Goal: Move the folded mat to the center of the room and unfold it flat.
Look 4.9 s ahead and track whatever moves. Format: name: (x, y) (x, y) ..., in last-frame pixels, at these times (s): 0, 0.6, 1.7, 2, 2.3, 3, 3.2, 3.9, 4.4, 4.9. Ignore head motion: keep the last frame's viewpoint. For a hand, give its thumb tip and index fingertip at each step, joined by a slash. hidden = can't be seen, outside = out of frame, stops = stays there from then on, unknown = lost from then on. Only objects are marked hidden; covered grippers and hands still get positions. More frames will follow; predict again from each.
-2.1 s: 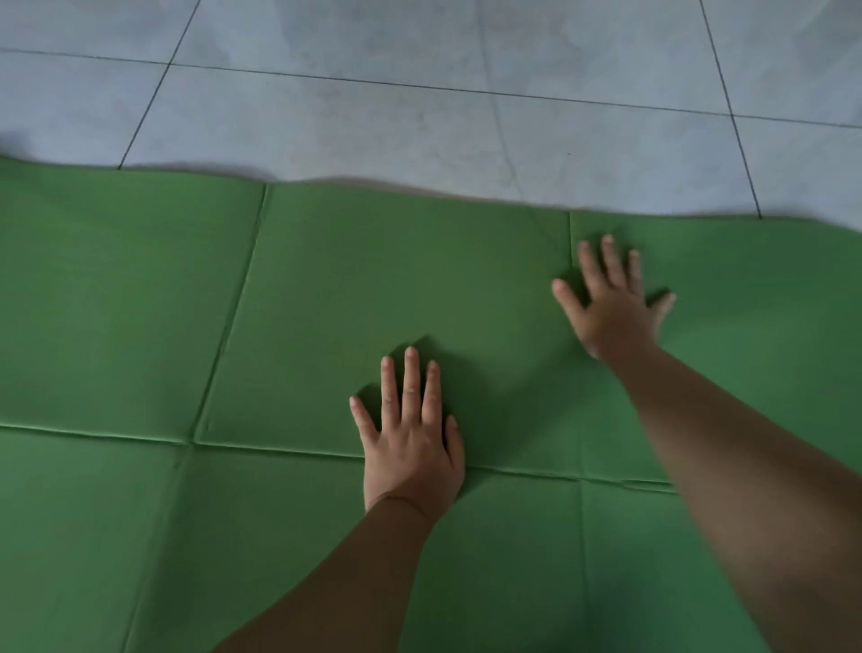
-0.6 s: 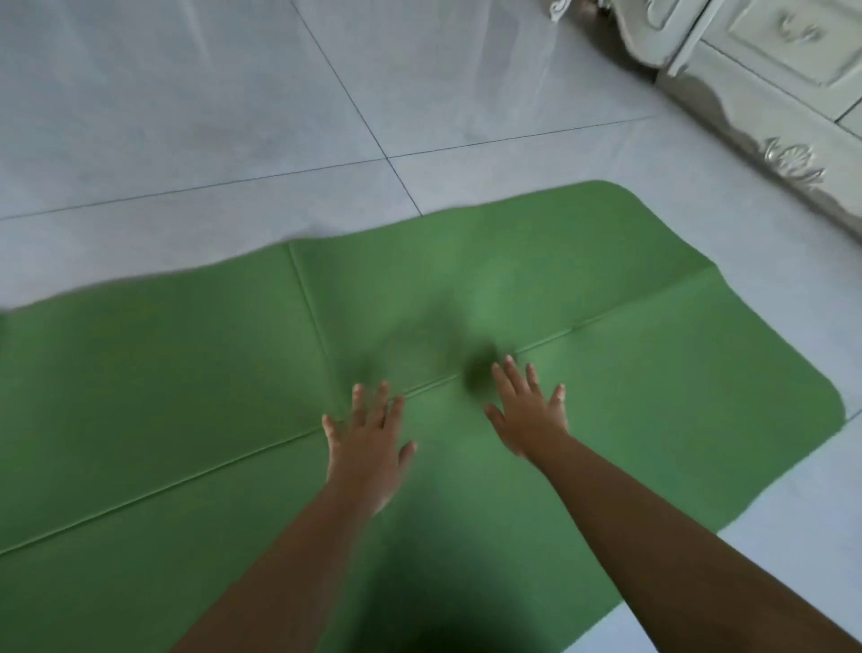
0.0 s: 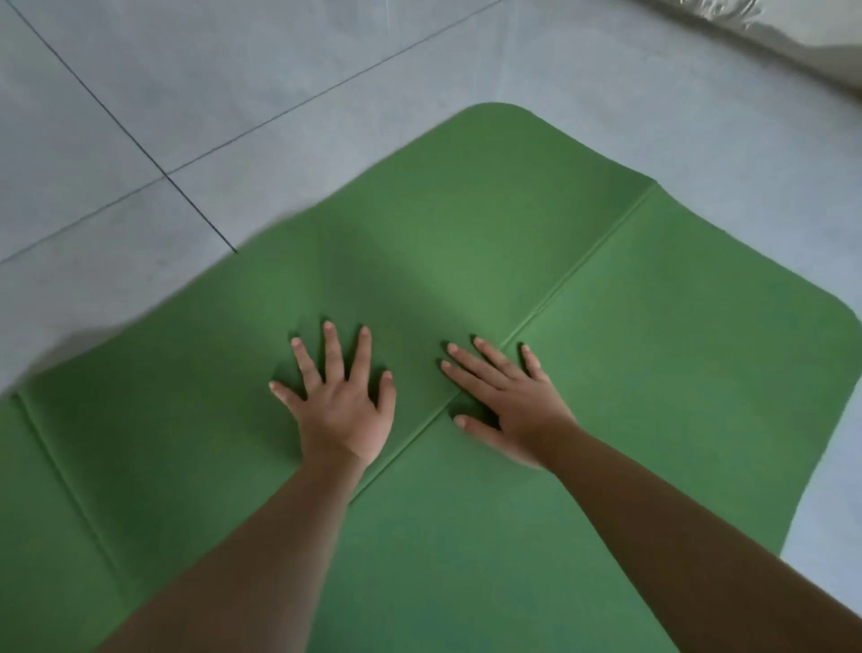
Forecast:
left hand: (387, 369)/(362, 324) (378, 376)/(360, 342) (583, 301)/(584, 257) (596, 304)/(576, 284) (576, 320)/(555, 308) (580, 307)/(576, 270) (569, 310)/(572, 268) (462, 223)/(443, 186) (456, 224)/(443, 188) (456, 222)/(445, 211)
right hand: (455, 416)/(444, 357) (380, 312)/(384, 271) (734, 396)/(774, 357) (650, 281)/(681, 241) (565, 228)/(567, 195) (634, 315)/(649, 277) (767, 374)/(799, 343) (502, 219)/(523, 183) (597, 197)/(616, 174) (442, 142)/(453, 113)

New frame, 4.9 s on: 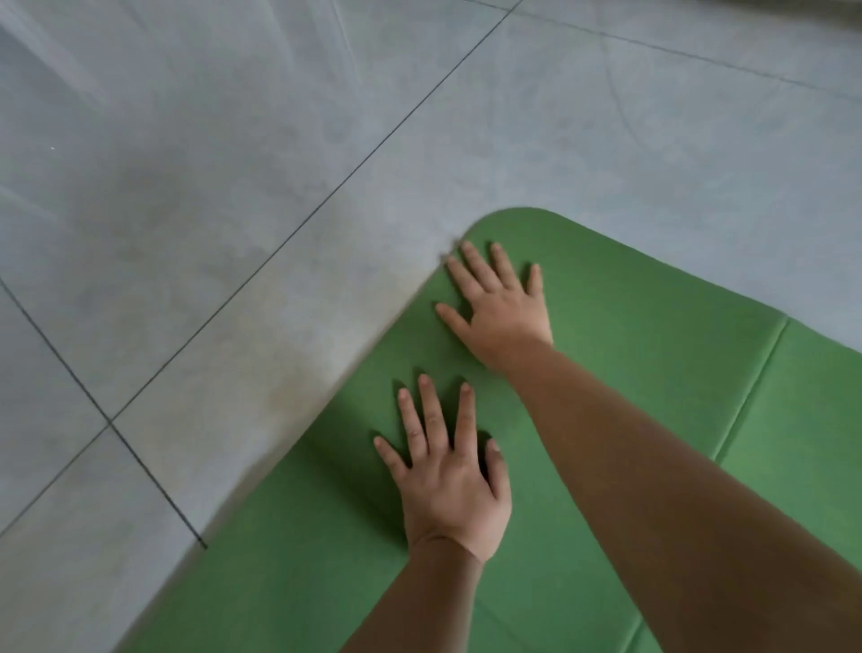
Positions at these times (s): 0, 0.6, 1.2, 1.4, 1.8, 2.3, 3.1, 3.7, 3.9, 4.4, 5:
left hand: (488, 444)/(468, 396) (485, 437)/(455, 378) (518, 464)/(489, 402) (683, 625)/(603, 525) (677, 622)/(658, 541) (663, 640)/(620, 574) outside/(612, 586) outside/(624, 648) outside/(628, 652) outside (333, 530)/(310, 468)
right hand: (445, 297)/(452, 248) (493, 389)/(504, 331) outside (816, 585)/(857, 508) (847, 612)/outside (625, 501)/(619, 431) outside outside outside outside outside/(326, 566)

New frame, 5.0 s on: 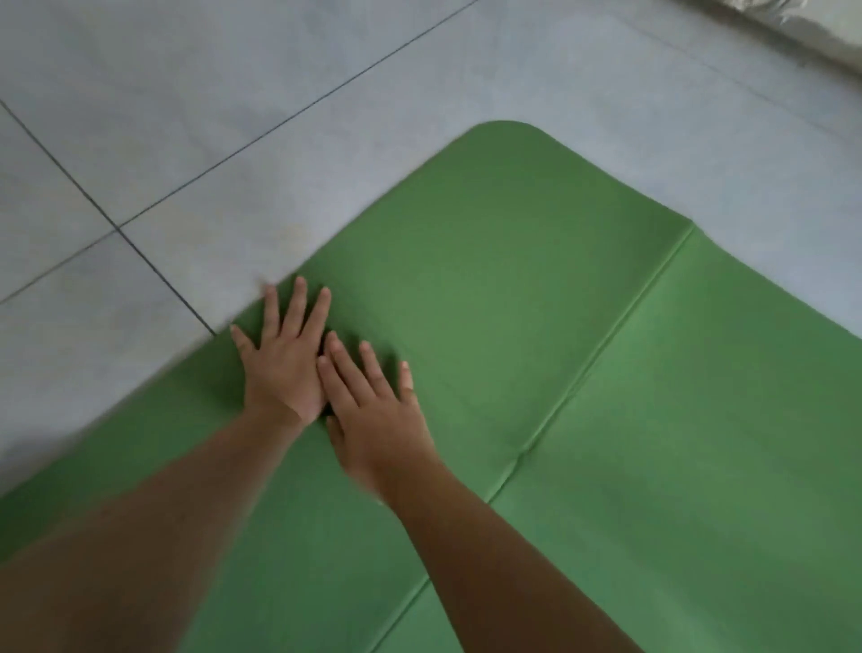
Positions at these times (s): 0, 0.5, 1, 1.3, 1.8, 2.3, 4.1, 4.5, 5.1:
left hand: (330, 336)/(317, 284) (329, 332)/(320, 291) (324, 339)/(321, 298) (435, 411)/(413, 367) (509, 458)/(479, 400) (459, 474)/(445, 413) outside/(65, 652) outside outside
right hand: (334, 408)/(329, 344) (368, 314)/(380, 271) (461, 411)/(472, 369) (546, 452)/(558, 414) (602, 513)/(604, 452) outside/(762, 590) outside outside outside

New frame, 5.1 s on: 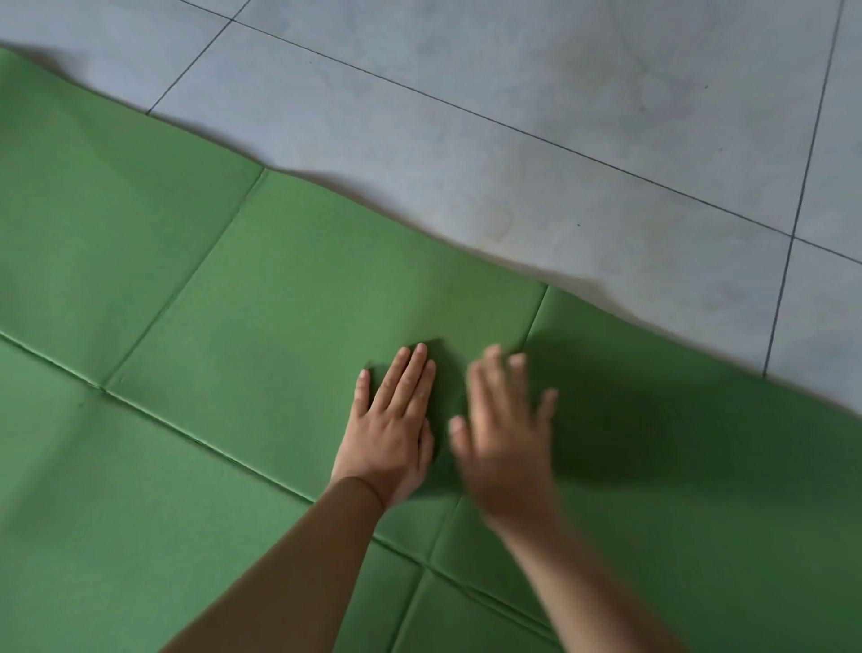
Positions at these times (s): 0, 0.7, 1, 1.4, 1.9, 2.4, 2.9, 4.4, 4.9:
left hand: (428, 421)/(425, 367) (161, 405)/(158, 356) (134, 400)/(127, 351) (135, 411)/(130, 367) (137, 408)/(138, 375) (133, 409)/(131, 366) (145, 421)/(148, 378) outside outside
right hand: (462, 413)/(475, 371) (379, 398)/(385, 347) (133, 378)/(125, 328) (179, 299)/(157, 259) (62, 367)/(45, 329) (196, 272)/(192, 233) (40, 262)/(33, 220) outside outside

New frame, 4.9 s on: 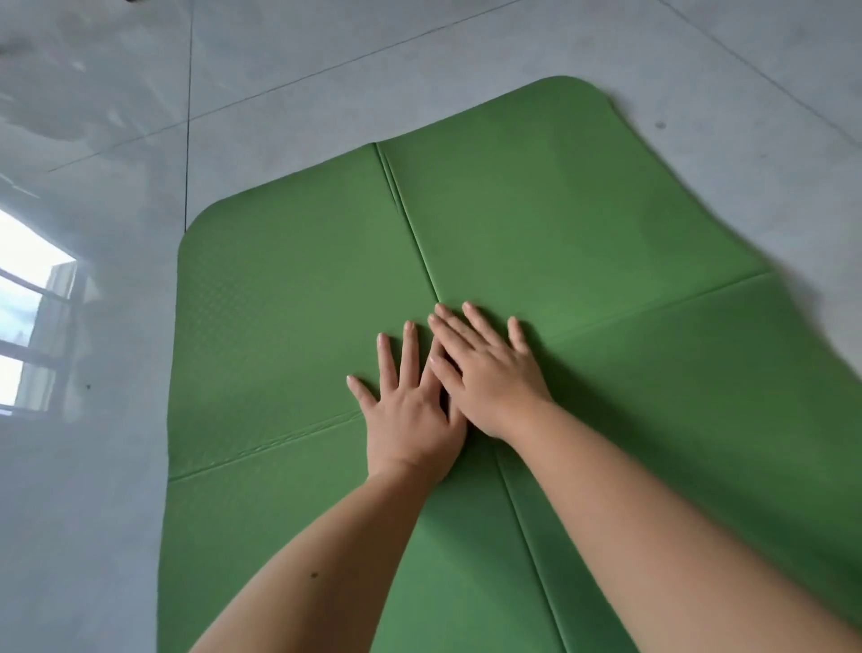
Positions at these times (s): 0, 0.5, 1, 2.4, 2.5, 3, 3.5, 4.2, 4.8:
left hand: (457, 381)/(435, 325) (462, 386)/(438, 327) (399, 250)/(365, 223) (382, 214)/(342, 190) (379, 212)/(342, 192) (375, 220)/(341, 194) (375, 211)/(341, 193) (376, 212)/(343, 195) (455, 350)/(418, 304)
right hand: (432, 350)/(429, 305) (566, 298)/(646, 272) (537, 259)/(611, 247) (373, 190)/(369, 166) (442, 164)/(444, 132) (376, 194)/(384, 168) (547, 165)/(560, 139) (539, 267)/(553, 237) (540, 266)/(549, 223)

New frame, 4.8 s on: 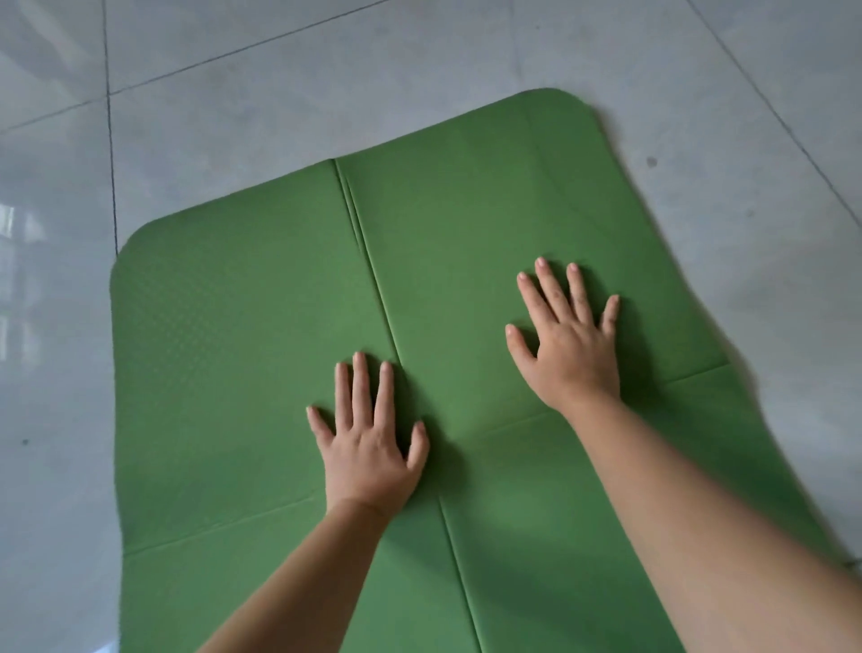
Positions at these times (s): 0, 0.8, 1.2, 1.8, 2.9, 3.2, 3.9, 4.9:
left hand: (417, 427)/(380, 364) (399, 416)/(380, 361) (396, 409)/(380, 359) (393, 411)/(382, 360) (569, 627)/(526, 529) outside/(568, 615) outside/(586, 605) outside/(592, 602)
right hand: (510, 326)/(523, 274) (540, 392)/(540, 342) (451, 423)/(470, 370) (587, 415)/(626, 358) (578, 638)/(596, 565) outside outside outside

